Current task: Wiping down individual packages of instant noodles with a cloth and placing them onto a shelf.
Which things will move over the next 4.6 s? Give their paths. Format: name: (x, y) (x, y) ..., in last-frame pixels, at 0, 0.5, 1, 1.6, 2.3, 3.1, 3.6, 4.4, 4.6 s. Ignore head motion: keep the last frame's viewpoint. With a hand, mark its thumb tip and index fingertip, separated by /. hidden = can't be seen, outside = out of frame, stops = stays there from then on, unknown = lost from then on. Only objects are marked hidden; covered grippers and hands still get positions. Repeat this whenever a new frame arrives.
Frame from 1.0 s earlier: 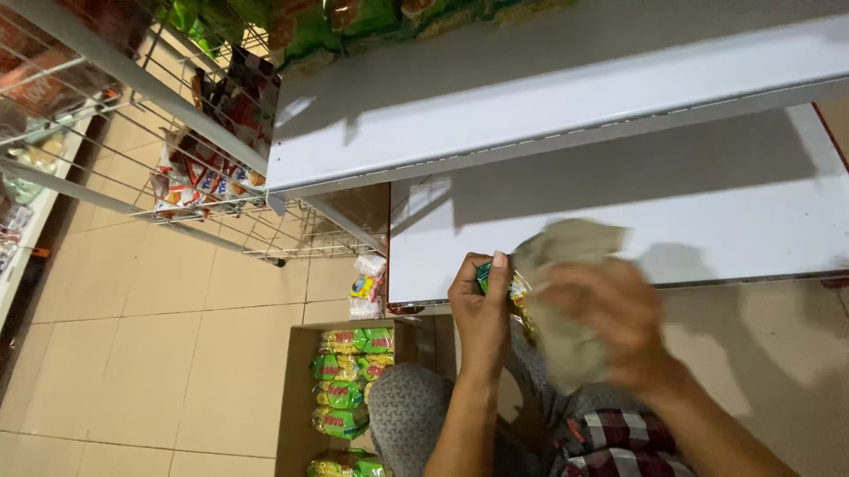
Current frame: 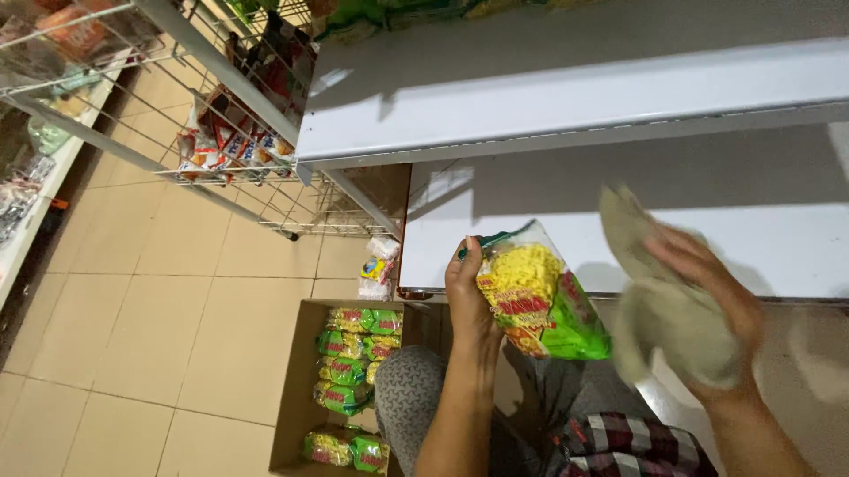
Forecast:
green and yellow instant noodle packet: (537, 297) (522, 282) (508, 257) (515, 265) (543, 282) (538, 270) (521, 266) (505, 256) (557, 242)
grey-green wiping cloth: (663, 305) (620, 357) (528, 315) (539, 252) (596, 235) (643, 248) (588, 337) (570, 312) (496, 263)
left hand: (474, 240)/(486, 251) (457, 236)/(474, 243) (440, 237)/(462, 253) (496, 232)/(506, 248) (501, 241)/(511, 256) (477, 236)/(489, 249) (461, 235)/(482, 243) (454, 238)/(472, 243) (475, 243)/(484, 237)
right hand: (643, 329)/(652, 252) (639, 415)/(591, 329) (543, 345)/(498, 328) (538, 267)/(509, 245) (582, 247)/(597, 204) (596, 295)/(636, 222) (576, 378)/(575, 331) (552, 326)/(570, 290) (505, 292)/(471, 276)

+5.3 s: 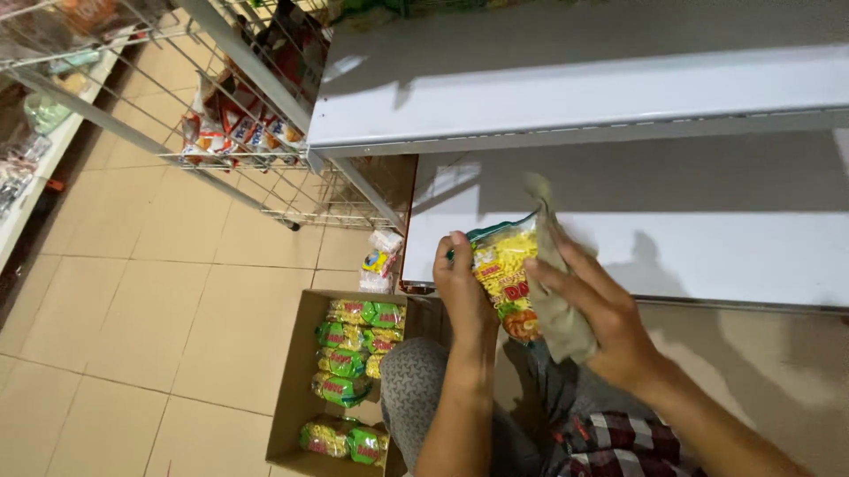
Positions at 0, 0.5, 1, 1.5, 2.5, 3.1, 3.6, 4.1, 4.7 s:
green and yellow instant noodle packet: (511, 276) (528, 286) (559, 280) (545, 287) (554, 225) (508, 245) (557, 253) (545, 256) (531, 270)
grey-green wiping cloth: (557, 281) (583, 286) (649, 257) (645, 311) (609, 272) (571, 256) (600, 297) (702, 181) (568, 234)
left hand: (449, 227)/(461, 248) (510, 237)/(520, 246) (502, 241)/(513, 251) (472, 236)/(487, 246) (536, 251)/(548, 233) (516, 247)/(532, 241) (514, 236)/(538, 250) (498, 230)/(535, 239) (540, 244)/(488, 242)
right hand: (547, 300)/(525, 262) (553, 311)/(556, 293) (674, 312)/(635, 227) (624, 317)/(633, 268) (577, 334)/(564, 310) (582, 271)/(553, 240) (626, 352)/(595, 315) (729, 193)/(750, 156) (596, 256)/(568, 206)

